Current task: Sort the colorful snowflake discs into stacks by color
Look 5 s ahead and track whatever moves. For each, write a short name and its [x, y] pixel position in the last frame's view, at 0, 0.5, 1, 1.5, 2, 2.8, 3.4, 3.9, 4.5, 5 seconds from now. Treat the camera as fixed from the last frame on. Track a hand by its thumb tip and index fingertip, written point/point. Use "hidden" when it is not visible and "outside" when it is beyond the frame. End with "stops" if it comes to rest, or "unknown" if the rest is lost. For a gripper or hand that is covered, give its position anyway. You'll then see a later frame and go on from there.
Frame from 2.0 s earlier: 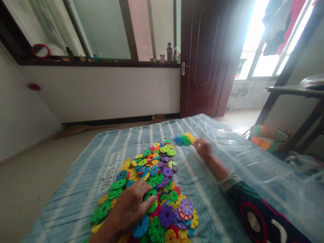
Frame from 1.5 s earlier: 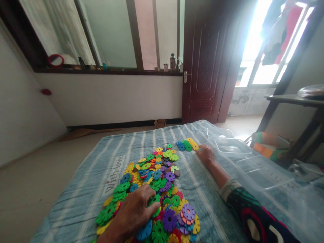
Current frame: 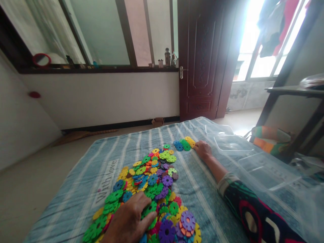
green snowflake disc: hidden hidden hidden hidden [156, 199] [191, 147] [188, 148] stops
left hand: [153, 212]/[150, 216] [153, 212]/[150, 215] [153, 212]/[149, 217] [150, 203]/[146, 216] [154, 200]/[150, 215] [143, 221]/[145, 212] [145, 221]/[147, 212] [147, 218]/[149, 212] stops
right hand: [194, 147]/[195, 148] [195, 147]/[195, 148] [197, 148]/[196, 150] [175, 170]/[175, 173] [161, 203]/[159, 206] [195, 147]/[193, 149] [190, 149]/[189, 146] [189, 151]/[189, 152] stops

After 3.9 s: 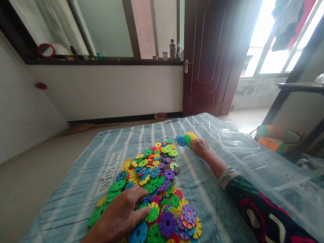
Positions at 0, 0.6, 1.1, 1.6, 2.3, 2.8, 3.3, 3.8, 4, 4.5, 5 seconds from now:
left hand: [148, 208]/[150, 202] [147, 208]/[149, 203] [147, 208]/[149, 203] [148, 207]/[150, 204] [148, 206]/[150, 203] [148, 206]/[150, 203] [149, 206]/[151, 202] [145, 209]/[150, 201] [146, 211]/[149, 204] [133, 223]/[135, 219] [157, 225]/[159, 211]
right hand: [191, 146]/[191, 147] [190, 145]/[191, 148] [190, 144]/[191, 147] [190, 144]/[191, 147] [191, 145]/[192, 148] [190, 147]/[192, 148] [190, 146]/[191, 147] [195, 156]/[195, 159] [196, 161]/[196, 164] [199, 170]/[199, 173] [176, 212]/[176, 212]

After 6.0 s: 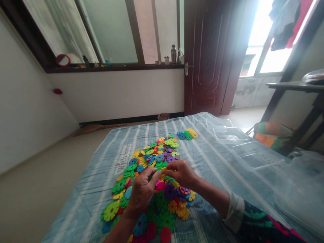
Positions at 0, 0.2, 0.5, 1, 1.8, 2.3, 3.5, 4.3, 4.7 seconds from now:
yellow snowflake disc: [163, 173] [171, 164] [196, 135] stops
yellow snowflake disc: hidden hidden hidden hidden hidden hidden hidden [149, 173] [163, 165]
left hand: [161, 171]/[160, 176] [160, 172]/[158, 177] [157, 172]/[158, 173] [156, 173]/[157, 173] [156, 175]/[157, 176] [149, 173]/[150, 175] [124, 194]/[126, 190] [148, 173]/[148, 175] [156, 174]/[155, 175]
right hand: [165, 173]/[166, 176] [174, 163]/[174, 165] [199, 136]/[199, 139] [198, 134]/[197, 138] [196, 138]/[197, 137] [197, 141]/[197, 140] [189, 160]/[189, 164] [162, 173]/[160, 172] [168, 164]/[168, 166]

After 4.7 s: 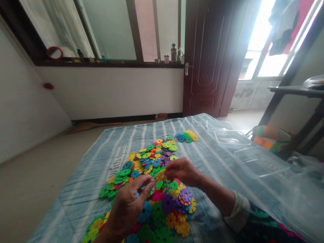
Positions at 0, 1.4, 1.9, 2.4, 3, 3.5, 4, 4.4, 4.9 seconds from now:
yellow snowflake disc: [162, 175] [195, 139] [195, 138] [196, 140] stops
yellow snowflake disc: hidden hidden hidden hidden hidden hidden [124, 217] [129, 205] [151, 187]
right hand: [167, 171]/[167, 174] [198, 141]/[197, 138] [195, 141]/[195, 139] [195, 142]/[196, 140] [182, 162]/[182, 164] [178, 168]/[182, 174] [177, 170]/[181, 176] [175, 175]/[179, 180] [158, 192]/[159, 188]

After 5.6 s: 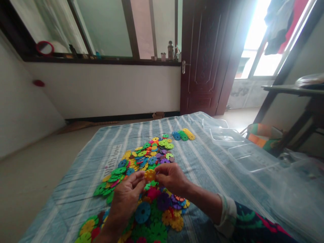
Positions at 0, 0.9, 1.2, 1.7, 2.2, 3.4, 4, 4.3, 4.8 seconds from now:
yellow snowflake disc: [150, 175] [192, 137] [192, 138] [191, 137] [191, 137] [191, 139] stops
left hand: [150, 178]/[146, 173] [140, 178]/[140, 178] [140, 179]/[140, 178] [141, 179]/[141, 178] [137, 178]/[137, 177] [128, 209]/[124, 210] [129, 204]/[125, 207] [130, 206]/[126, 208] [138, 196]/[141, 190]
right hand: [155, 176]/[154, 181] [195, 139]/[194, 137] [195, 139]/[194, 137] [192, 140]/[192, 137] [191, 140]/[192, 137] [168, 180]/[168, 183] [167, 183]/[171, 188] [167, 184]/[169, 188] [165, 188]/[167, 191]

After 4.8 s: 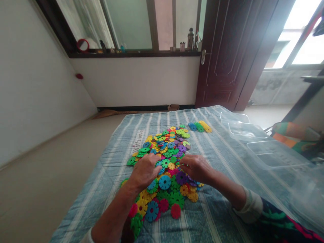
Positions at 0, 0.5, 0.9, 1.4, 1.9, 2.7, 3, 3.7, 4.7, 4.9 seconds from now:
green snowflake disc: hidden [166, 159] [174, 156] [200, 126] stops
left hand: [159, 167]/[161, 164] [164, 161]/[166, 161] [173, 161]/[174, 163] [167, 160]/[168, 160] [167, 160]/[167, 160] [165, 160]/[166, 161] [167, 163]/[167, 164] [195, 197]/[203, 182] [175, 168]/[175, 160] [174, 166]/[173, 159]
right hand: [182, 165]/[183, 168] [179, 163]/[180, 165] [178, 156]/[177, 160] [204, 126]/[202, 127] [202, 129]/[200, 127] [199, 133]/[200, 133] [195, 143]/[195, 144] [195, 174]/[192, 169] [201, 179]/[200, 175] [201, 172]/[202, 171]

